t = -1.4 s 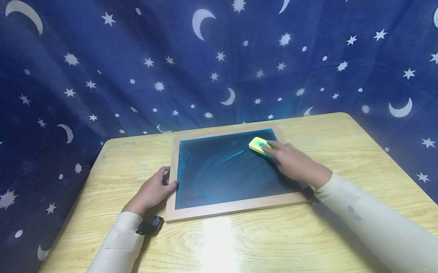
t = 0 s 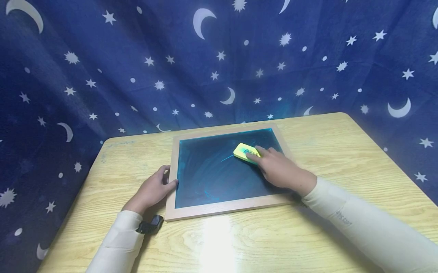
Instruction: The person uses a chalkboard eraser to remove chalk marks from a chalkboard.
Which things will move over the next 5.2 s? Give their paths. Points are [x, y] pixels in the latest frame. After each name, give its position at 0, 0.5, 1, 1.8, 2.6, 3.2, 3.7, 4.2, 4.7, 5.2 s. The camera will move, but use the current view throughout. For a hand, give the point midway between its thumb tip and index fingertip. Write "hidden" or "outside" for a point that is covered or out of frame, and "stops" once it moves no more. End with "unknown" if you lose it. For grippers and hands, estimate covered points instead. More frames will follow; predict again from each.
yellow chalkboard eraser: [248, 154] [234, 167] [219, 184] [223, 177] [249, 152] [257, 147] [250, 150] [230, 164] [214, 182] [216, 178]
right hand: [255, 160] [241, 174] [228, 192] [233, 184] [256, 159] [264, 153] [257, 157] [238, 171] [223, 191] [225, 186]

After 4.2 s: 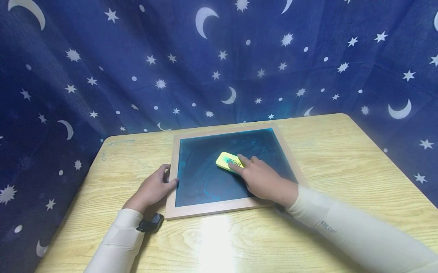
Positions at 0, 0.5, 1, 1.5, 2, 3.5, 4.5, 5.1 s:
yellow chalkboard eraser: [231, 163] [215, 181] [217, 178] [230, 163] [255, 150] [225, 179] [249, 161] [259, 157]
right hand: [238, 170] [224, 190] [225, 185] [236, 169] [261, 158] [232, 188] [255, 169] [265, 164]

